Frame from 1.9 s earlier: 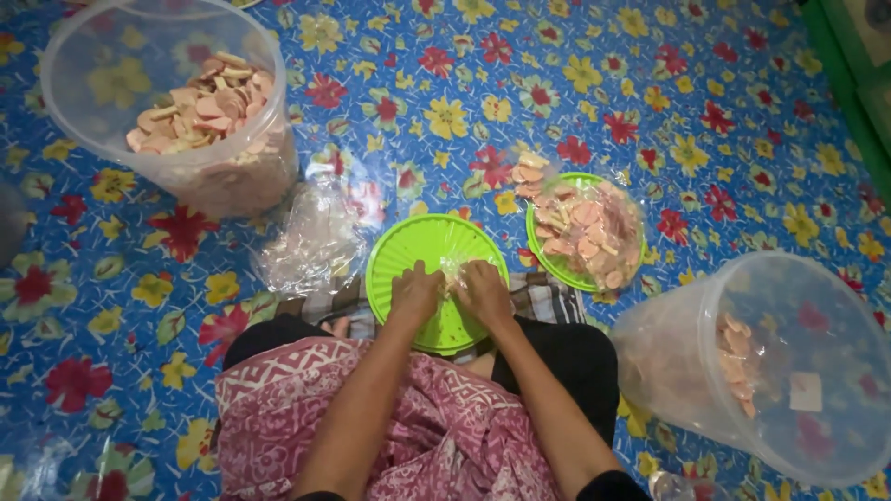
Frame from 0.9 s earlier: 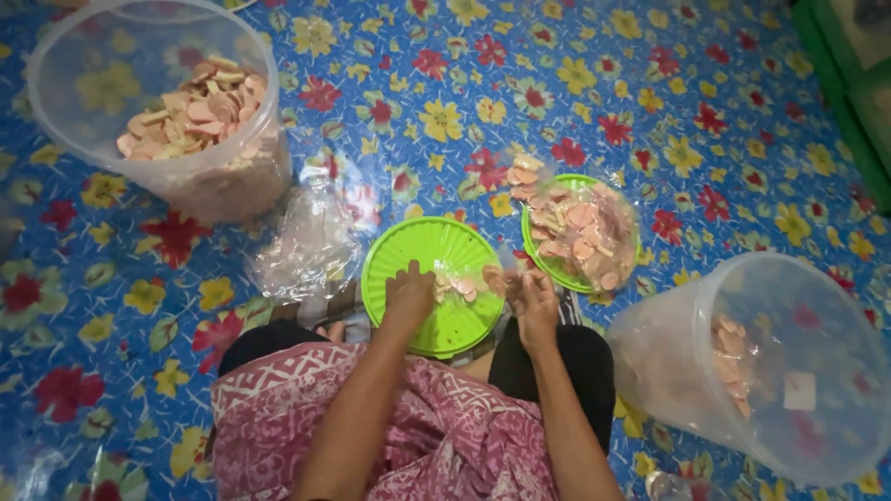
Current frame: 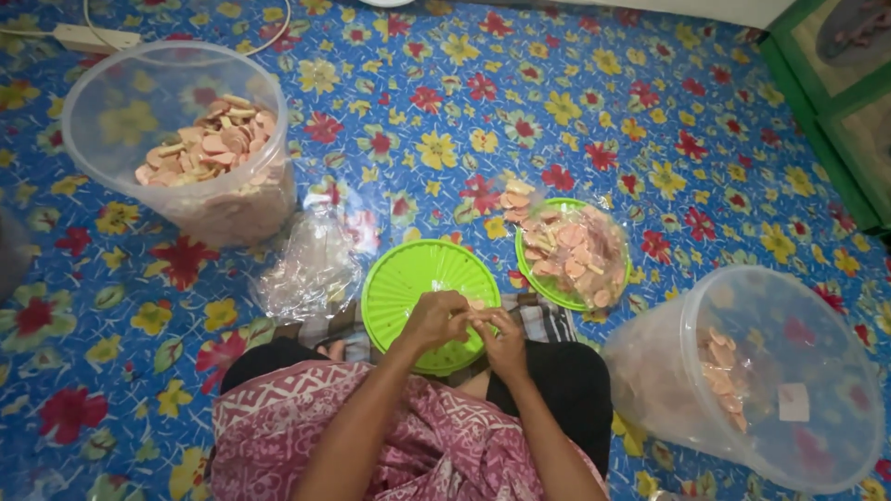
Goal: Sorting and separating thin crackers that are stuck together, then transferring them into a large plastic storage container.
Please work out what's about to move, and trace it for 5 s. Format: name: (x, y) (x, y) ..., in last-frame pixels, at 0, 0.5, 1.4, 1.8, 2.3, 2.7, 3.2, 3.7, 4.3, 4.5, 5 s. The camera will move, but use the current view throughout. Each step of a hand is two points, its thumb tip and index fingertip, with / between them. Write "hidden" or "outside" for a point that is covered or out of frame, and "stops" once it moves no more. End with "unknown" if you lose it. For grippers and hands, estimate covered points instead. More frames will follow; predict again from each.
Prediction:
small clear plastic packet of crackers: (473, 315) (471, 309) (469, 317) (600, 312) hidden hidden hidden hidden hidden hidden hidden
small clear plastic packet of crackers: (453, 314) (453, 314) (453, 314) (453, 314) (453, 314) (453, 314) (440, 313) (448, 312) (450, 305) (497, 294) (472, 308)
left hand: (468, 321)/(467, 317) (456, 301)/(456, 304) (460, 312)/(458, 314) (419, 279)/(421, 270) (413, 295)/(414, 282) (421, 336)/(411, 311) (419, 339)/(410, 315) (417, 332)/(415, 306) (431, 318)/(433, 315) (431, 320)/(433, 318) (457, 301)/(456, 288)
right hand: (473, 323)/(470, 320) (478, 317)/(479, 317) (477, 329)/(480, 331) (649, 322)/(643, 334) (773, 368)/(826, 356) (491, 328)/(484, 319) (451, 341)/(443, 323) (468, 329)/(466, 309) (467, 317)/(460, 311) (495, 291)/(493, 290) (491, 298)/(491, 295)

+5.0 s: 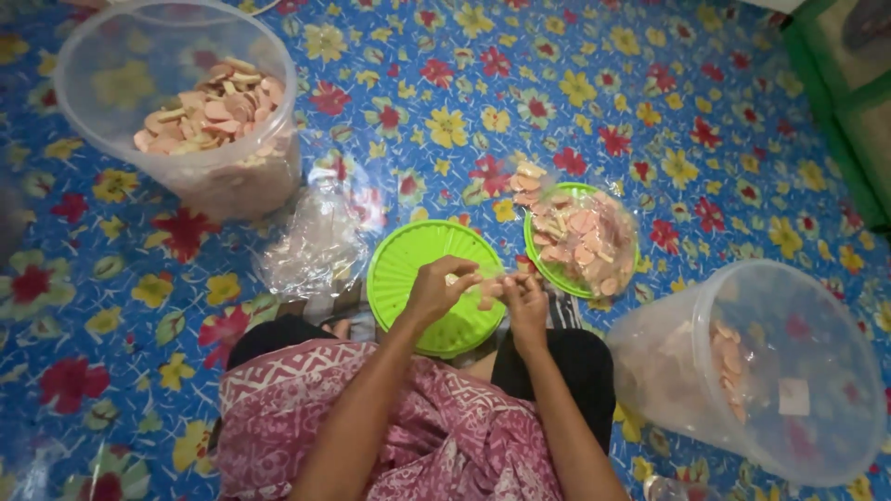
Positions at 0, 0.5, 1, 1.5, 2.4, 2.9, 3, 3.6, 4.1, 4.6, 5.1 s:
small clear plastic packet of crackers: (490, 288) (482, 295) (482, 294) (481, 297) (547, 279) hidden hidden hidden hidden hidden hidden
small clear plastic packet of crackers: (458, 286) (458, 286) (458, 286) (458, 286) (458, 286) (458, 286) (458, 286) (449, 289) (456, 287) (471, 292) (480, 283)
left hand: (477, 280)/(477, 267) (478, 291)/(475, 286) (469, 281)/(467, 286) (474, 289)/(474, 292) (444, 251)/(446, 240) (412, 286)/(412, 280) (409, 298)/(410, 291) (413, 298)/(413, 296) (446, 284)/(444, 287) (453, 283)/(459, 265) (445, 294)/(456, 266)
right hand: (509, 278)/(509, 276) (483, 298)/(483, 294) (487, 298)/(490, 299) (484, 302)/(487, 298) (571, 301)/(572, 304) (790, 367)/(821, 355) (782, 363)/(802, 352) (455, 318)/(450, 303) (462, 298)/(458, 290) (504, 280)/(500, 279) (536, 274)/(533, 271)

